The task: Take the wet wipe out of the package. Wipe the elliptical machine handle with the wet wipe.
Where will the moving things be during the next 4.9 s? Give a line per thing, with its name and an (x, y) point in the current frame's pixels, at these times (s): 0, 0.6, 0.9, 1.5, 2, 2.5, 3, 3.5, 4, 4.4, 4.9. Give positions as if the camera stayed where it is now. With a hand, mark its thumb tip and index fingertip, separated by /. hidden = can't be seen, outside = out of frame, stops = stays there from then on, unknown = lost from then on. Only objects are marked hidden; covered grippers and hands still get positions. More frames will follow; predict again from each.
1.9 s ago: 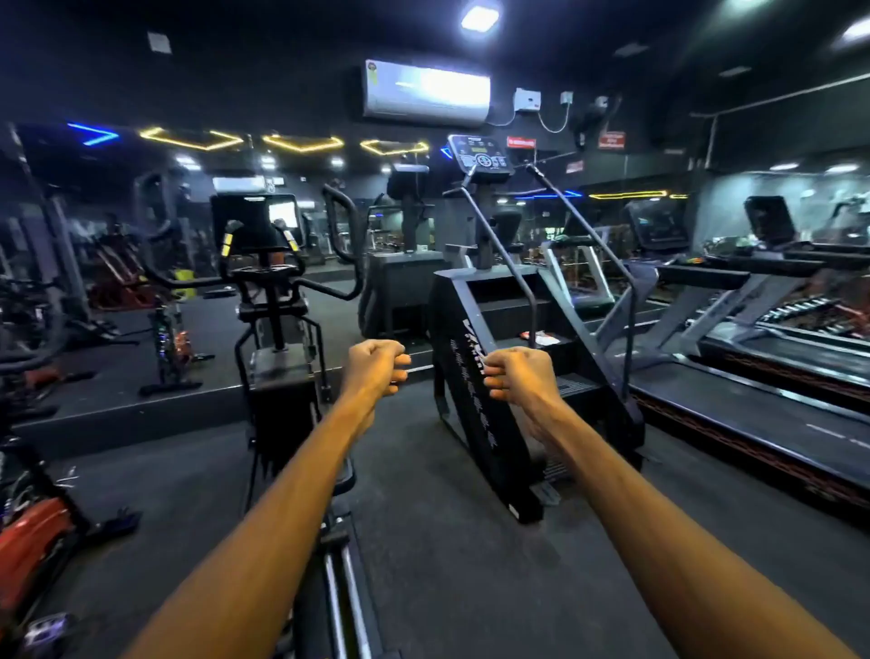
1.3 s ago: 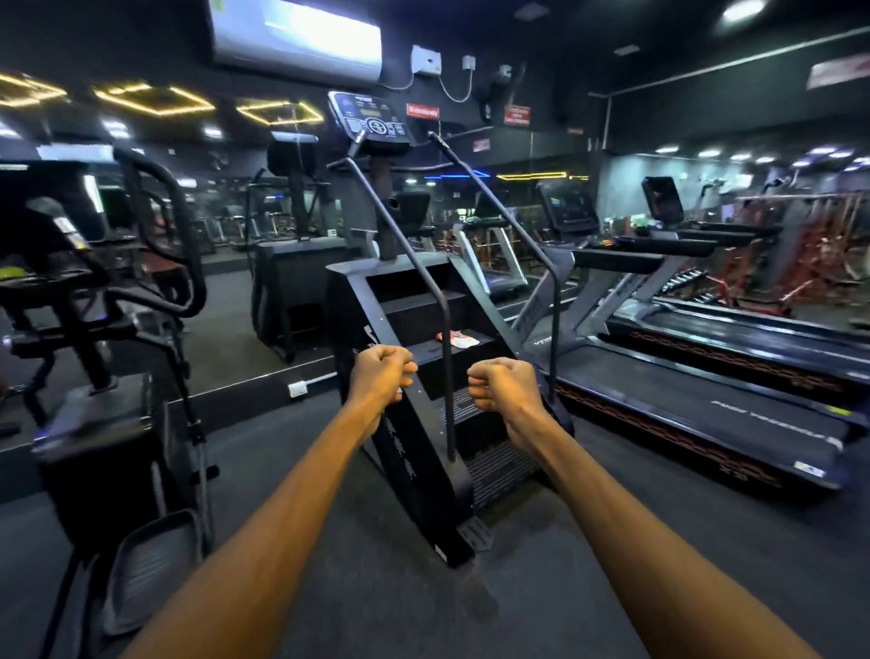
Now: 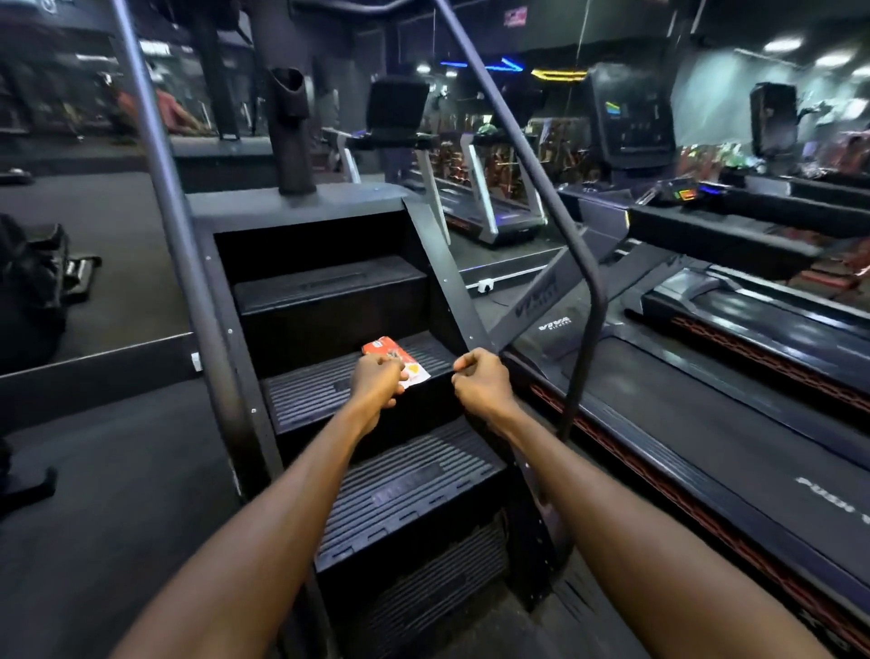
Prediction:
white wet wipe: hidden hidden hidden (393, 332) (386, 314) (349, 383) outside hidden hidden hidden hidden
left hand: (398, 363)/(407, 365) (382, 341)/(391, 339) (378, 354)/(386, 353) (383, 348)/(384, 346) (381, 316)/(379, 319) (324, 383)/(337, 382) outside unknown
right hand: (457, 379)/(452, 371) (426, 335)/(423, 339) (403, 349)/(405, 350) (399, 324)/(402, 331) (386, 302)/(386, 309) (355, 372)/(343, 375) outside unknown

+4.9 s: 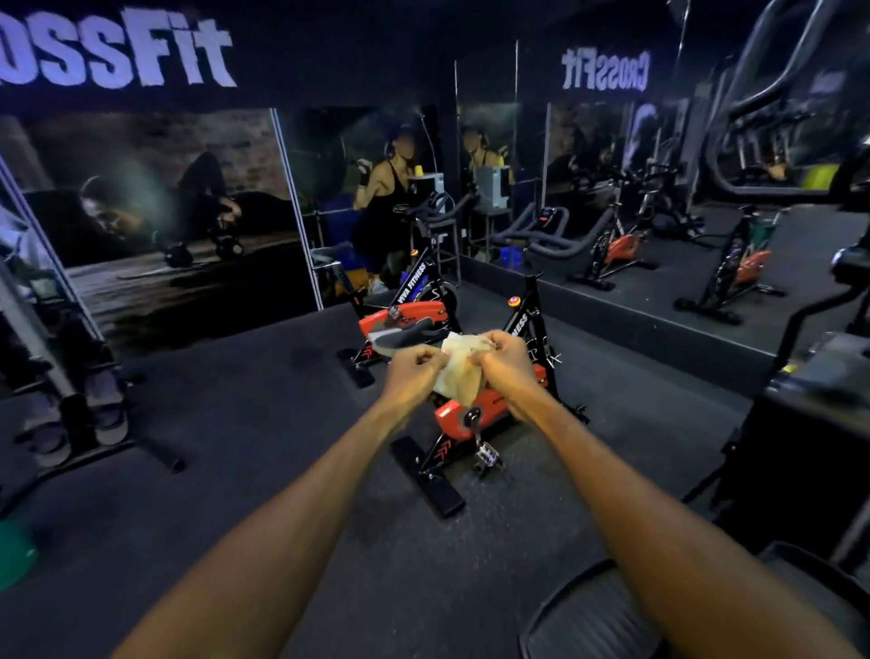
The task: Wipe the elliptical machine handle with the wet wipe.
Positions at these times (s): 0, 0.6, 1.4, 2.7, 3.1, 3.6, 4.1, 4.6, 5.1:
white wet wipe: (462, 367) (491, 262) (617, 185) (701, 138) (700, 121) (701, 128) (722, 84) (721, 91) (724, 76)
left hand: (445, 355)/(451, 361) (484, 255)/(486, 256) (608, 179)/(610, 181) (703, 128)/(708, 126) (705, 127)/(712, 126) (713, 126)/(717, 129) (719, 116)/(725, 117) (719, 110)/(728, 110) (732, 85)/(735, 87)
right hand: (476, 363)/(469, 350) (494, 259)/(494, 249) (617, 184)/(629, 169) (702, 129)/(705, 127) (706, 123)/(708, 120) (701, 139)/(701, 133) (725, 92)/(727, 83) (720, 101)/(725, 93) (736, 77)/(734, 69)

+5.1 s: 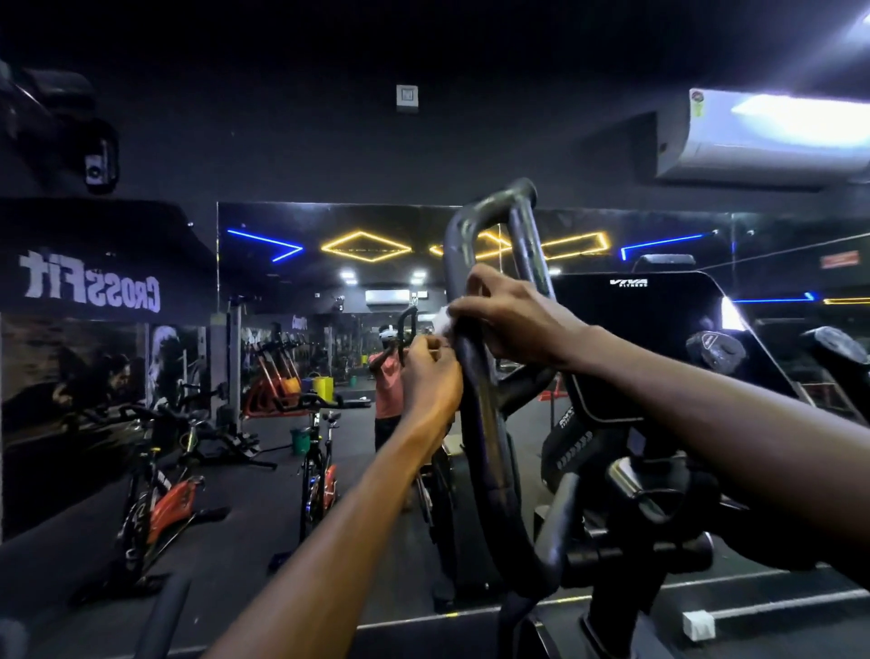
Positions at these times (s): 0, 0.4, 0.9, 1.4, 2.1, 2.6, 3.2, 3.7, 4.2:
white wet wipe: (443, 321) (446, 293) (444, 267) (445, 240) (474, 196) (511, 180) (512, 220) (510, 204) (545, 260)
left hand: (455, 339)/(460, 344) (446, 330)/(457, 334) (440, 297)/(451, 301) (433, 264)/(441, 264) (440, 228)/(442, 231) (462, 215)/(464, 201) (459, 210)/(461, 197) stops
right hand: (473, 327)/(459, 310) (467, 310)/(452, 298) (470, 277)/(444, 258) (461, 254)/(449, 247) (481, 202)/(473, 199) (527, 188)/(512, 183) (518, 225)/(512, 221) (524, 211)/(508, 215) (533, 246)/(512, 246)

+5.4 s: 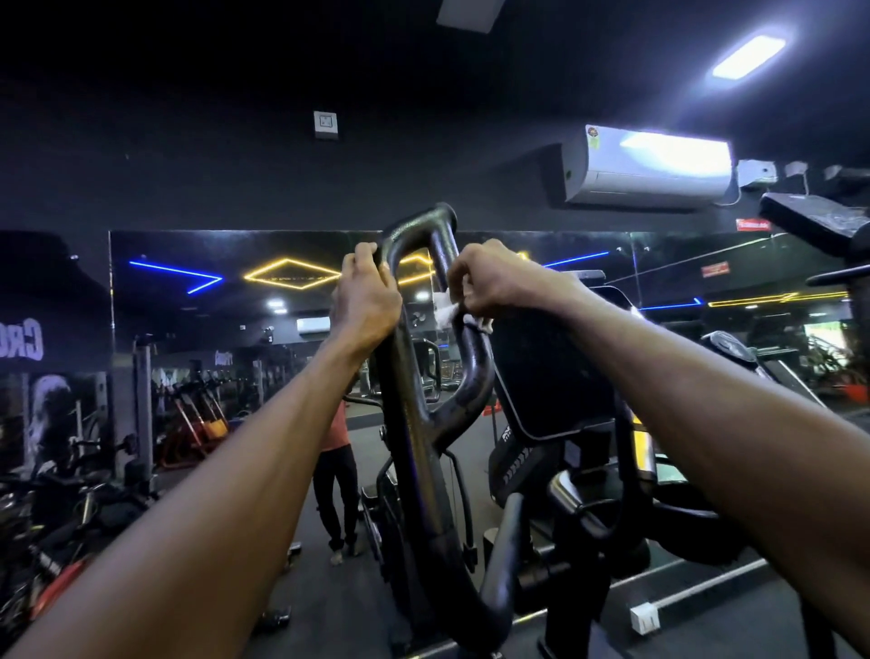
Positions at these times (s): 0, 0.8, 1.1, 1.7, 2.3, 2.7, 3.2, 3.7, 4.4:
white wet wipe: (450, 311) (455, 375) (430, 399) (401, 356) (397, 262) (400, 293) (391, 360) (375, 374) (375, 368)
left hand: (382, 260)/(379, 250) (384, 310)/(375, 288) (385, 346)/(382, 322) (364, 363)/(381, 339) (364, 336)/(372, 324) (364, 331)/(370, 316) (347, 336)/(349, 315) (337, 347)/(342, 331) (336, 362)/(389, 380)
right hand: (471, 320)/(466, 316) (464, 389)/(457, 388) (448, 404)/(446, 411) (415, 362)/(409, 351) (414, 282)/(407, 269) (406, 304)/(406, 299) (380, 337)/(382, 335) (378, 370)/(370, 371) (397, 375)/(384, 369)

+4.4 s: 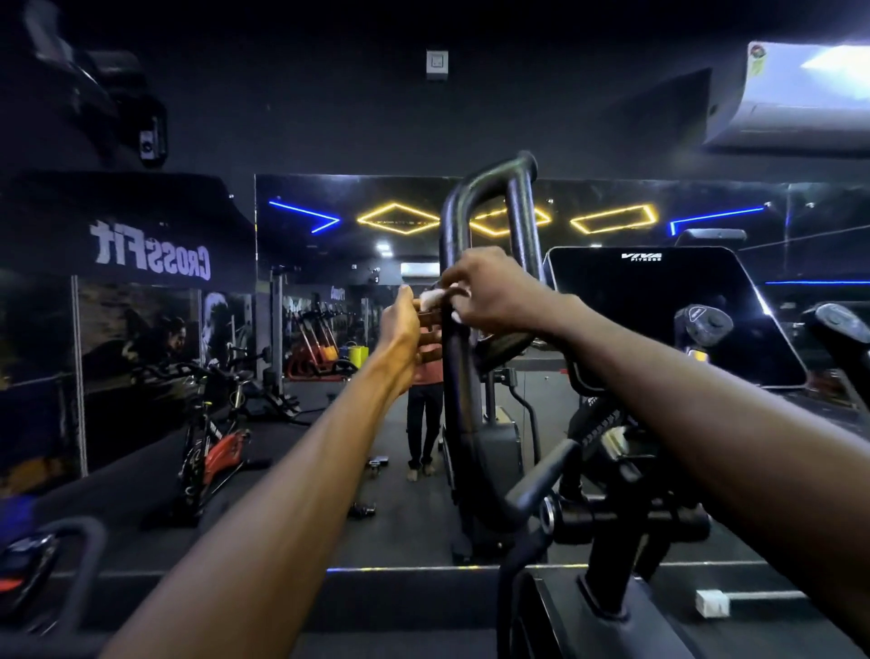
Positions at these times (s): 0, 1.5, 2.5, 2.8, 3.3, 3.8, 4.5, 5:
white wet wipe: (435, 298) (474, 367) (468, 292) (469, 272) (478, 227) (486, 172) (495, 239) (498, 277)
left hand: (405, 290)/(447, 310) (442, 360)/(446, 355) (439, 302)/(449, 282) (437, 299)/(448, 283) (443, 249)/(449, 235) (455, 224)/(456, 216) stops
right hand: (452, 306)/(443, 300) (491, 385)/(480, 353) (487, 295)/(472, 283) (471, 277)/(472, 271) (482, 244)/(484, 229) (502, 179)/(499, 171) (495, 233)/(494, 216) (498, 284)/(502, 265)

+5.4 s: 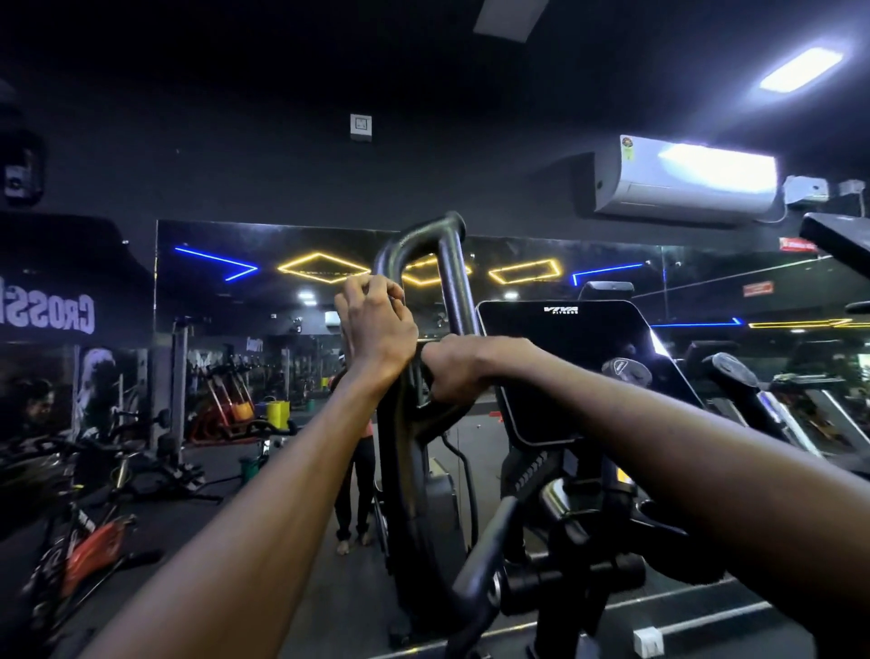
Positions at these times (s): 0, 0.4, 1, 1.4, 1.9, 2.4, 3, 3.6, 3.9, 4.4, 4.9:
white wet wipe: (465, 366) (499, 399) (438, 438) (468, 403) (471, 401) (477, 358) (468, 289) (462, 244) (462, 233) (455, 236) (458, 221)
left hand: (394, 306)/(398, 295) (397, 335)/(400, 322) (397, 341)/(403, 334) (398, 342)/(405, 337) (400, 345)/(407, 342) (407, 325)/(402, 335) (407, 293)/(408, 294) (417, 256)/(403, 219) (410, 249)/(402, 224) (403, 244)/(399, 223) (400, 246)/(397, 225)
right hand: (434, 389)/(438, 392) (482, 417)/(474, 416) (438, 453)/(435, 429) (457, 417)/(457, 408) (473, 397)/(470, 396) (477, 344)/(476, 348) (481, 295)/(467, 312) (456, 255)/(457, 263) (463, 246)/(460, 248) (456, 227)/(459, 235) (467, 218)/(460, 215)

